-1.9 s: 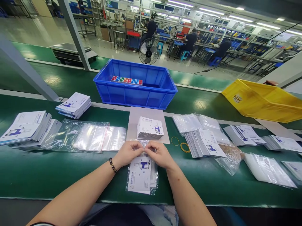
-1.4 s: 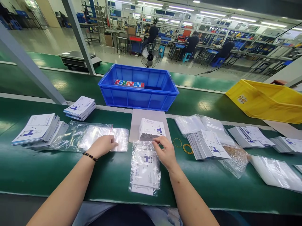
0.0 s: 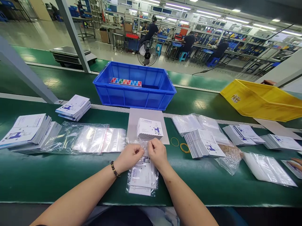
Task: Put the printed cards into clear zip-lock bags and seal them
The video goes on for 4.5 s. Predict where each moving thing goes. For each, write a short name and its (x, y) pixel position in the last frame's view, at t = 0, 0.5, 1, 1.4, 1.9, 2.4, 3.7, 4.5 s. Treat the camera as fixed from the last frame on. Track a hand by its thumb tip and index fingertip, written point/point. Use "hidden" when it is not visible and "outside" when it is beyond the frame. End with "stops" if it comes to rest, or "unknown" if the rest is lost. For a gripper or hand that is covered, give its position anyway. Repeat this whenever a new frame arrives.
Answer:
clear zip-lock bag: (141, 162) (141, 161) (142, 163) (142, 165) (132, 169) (143, 167) (144, 167) hidden
white printed card: (151, 127) (151, 127) (150, 127) (154, 130) (149, 150) (143, 172) (144, 172) hidden
clear zip-lock bag: hidden hidden hidden hidden hidden (114, 140) (115, 140) (138, 164)
left hand: (143, 149)/(137, 155) (139, 149)/(140, 149) (137, 147)/(134, 151) (140, 152)/(140, 156) (142, 151)/(141, 154) (143, 149)/(141, 149) (117, 141)/(114, 146) (143, 144)/(140, 152)
right hand: (149, 143)/(147, 149) (148, 149)/(147, 153) (158, 135)/(159, 127) (167, 133)/(168, 128) (162, 138)/(160, 137) (149, 151)/(146, 146) (148, 144)/(145, 146) (143, 147)/(142, 152)

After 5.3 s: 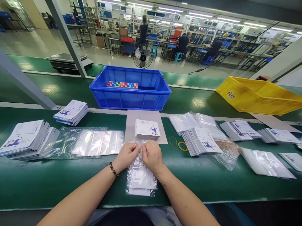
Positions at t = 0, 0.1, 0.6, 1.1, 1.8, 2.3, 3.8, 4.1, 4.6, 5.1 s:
clear zip-lock bag: (139, 164) (139, 163) (138, 160) (139, 162) (138, 170) (136, 170) (140, 165) hidden hidden hidden
white printed card: (148, 128) (148, 128) (148, 128) (147, 128) (148, 139) (136, 175) (140, 168) hidden hidden hidden
clear zip-lock bag: hidden hidden hidden hidden hidden (112, 142) (114, 142) (130, 161) (137, 162) (140, 163)
left hand: (140, 147)/(134, 154) (141, 148)/(134, 155) (133, 141)/(135, 144) (133, 149)/(131, 153) (137, 151)/(138, 153) (140, 149)/(140, 148) (114, 140)/(112, 146) (137, 145)/(131, 155) (140, 142)/(137, 150) (142, 148)/(135, 154)
right hand: (144, 144)/(143, 152) (145, 143)/(144, 150) (143, 147)/(140, 149) (153, 137)/(153, 130) (161, 134)/(160, 132) (145, 155)/(144, 157) (146, 143)/(143, 142) (141, 148)/(136, 142) (140, 149)/(138, 147) (147, 143)/(145, 147)

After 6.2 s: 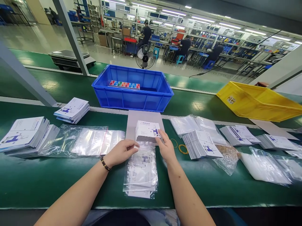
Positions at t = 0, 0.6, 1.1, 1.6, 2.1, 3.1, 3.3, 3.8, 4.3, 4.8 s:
clear zip-lock bag: (139, 166) (140, 166) (134, 173) (140, 169) (137, 172) (138, 171) (138, 172) (142, 169) hidden hidden
white printed card: (149, 129) (155, 128) (147, 151) (140, 174) (137, 175) (138, 175) (138, 176) (142, 172) hidden hidden
stack of bagged cards: (142, 176) (142, 176) (142, 176) (142, 176) (142, 176) (142, 176) (142, 176) (142, 176) (142, 173) (134, 213)
left hand: (137, 148)/(139, 146) (139, 149)/(142, 138) (141, 152)/(141, 155) (142, 150)/(140, 152) (143, 150)/(141, 153) (145, 151)/(143, 154) (145, 151)/(143, 155) (139, 148)/(137, 150) (128, 224)/outside (127, 218)/(134, 214)
right hand: (156, 137)/(157, 129) (167, 133)/(167, 131) (157, 141)/(156, 140) (148, 152)/(144, 147) (145, 152)/(145, 152) (146, 151)/(146, 153) (145, 151)/(146, 154) (148, 147)/(147, 151) (143, 153)/(143, 147) (138, 183)/(141, 179)

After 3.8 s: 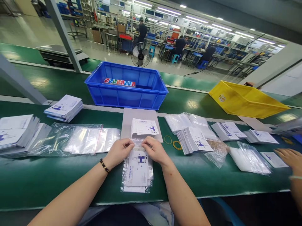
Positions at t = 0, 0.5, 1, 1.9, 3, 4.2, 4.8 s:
stack of bagged cards: (137, 173) (137, 168) (130, 204) (142, 163) (144, 152) (143, 102) (143, 103)
left hand: (134, 145)/(132, 147) (123, 218)/outside (122, 213)/(130, 209) (131, 163)/(130, 145) (136, 153)/(138, 143) (140, 96)/(141, 95) (139, 96)/(139, 96)
right hand: (143, 144)/(142, 147) (138, 150)/(138, 144) (133, 179)/(136, 175) (148, 166)/(158, 146) (151, 162)/(158, 141) (143, 106)/(145, 104) (148, 97)/(146, 97)

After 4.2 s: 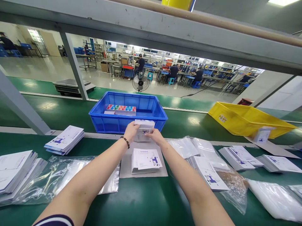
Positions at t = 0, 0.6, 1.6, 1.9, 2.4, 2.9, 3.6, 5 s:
clear zip-lock bag: hidden hidden (107, 177) (106, 177) (121, 186) (127, 201) (132, 198) outside
white printed card: (147, 159) (147, 159) (147, 159) (147, 159) (147, 159) (147, 159) (147, 159) (146, 188)
left hand: (141, 124)/(141, 123) (140, 124)/(140, 124) (117, 127)/(118, 129) (106, 168)/(102, 179) (120, 191)/(114, 204) (136, 181)/(134, 190) (131, 183)/(124, 193) (137, 194)/(136, 200)
right hand: (144, 134)/(146, 131) (148, 125)/(147, 124) (159, 126)/(158, 128) (164, 155)/(159, 153) (129, 191)/(125, 193) (136, 190)/(130, 186) (131, 194)/(132, 184) (155, 173)/(154, 172)

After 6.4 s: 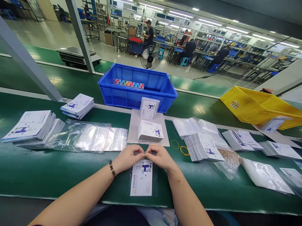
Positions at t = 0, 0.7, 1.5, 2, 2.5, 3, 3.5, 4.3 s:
clear zip-lock bag: (117, 139) (127, 147) (138, 166) (141, 160) (143, 165) (146, 170) stops
white printed card: (151, 129) (151, 129) (151, 129) (151, 129) (151, 129) (157, 127) (142, 172) (144, 172)
left hand: (145, 154)/(144, 155) (129, 147)/(124, 154) (144, 147)/(139, 155) (139, 142)/(132, 153) unknown
right hand: (146, 154)/(147, 157) (141, 150)/(138, 149) (144, 149)/(144, 157) (139, 151)/(139, 147) (149, 146)/(152, 143) (169, 134)/(168, 130) (152, 151)/(149, 153) (149, 149)/(150, 152)

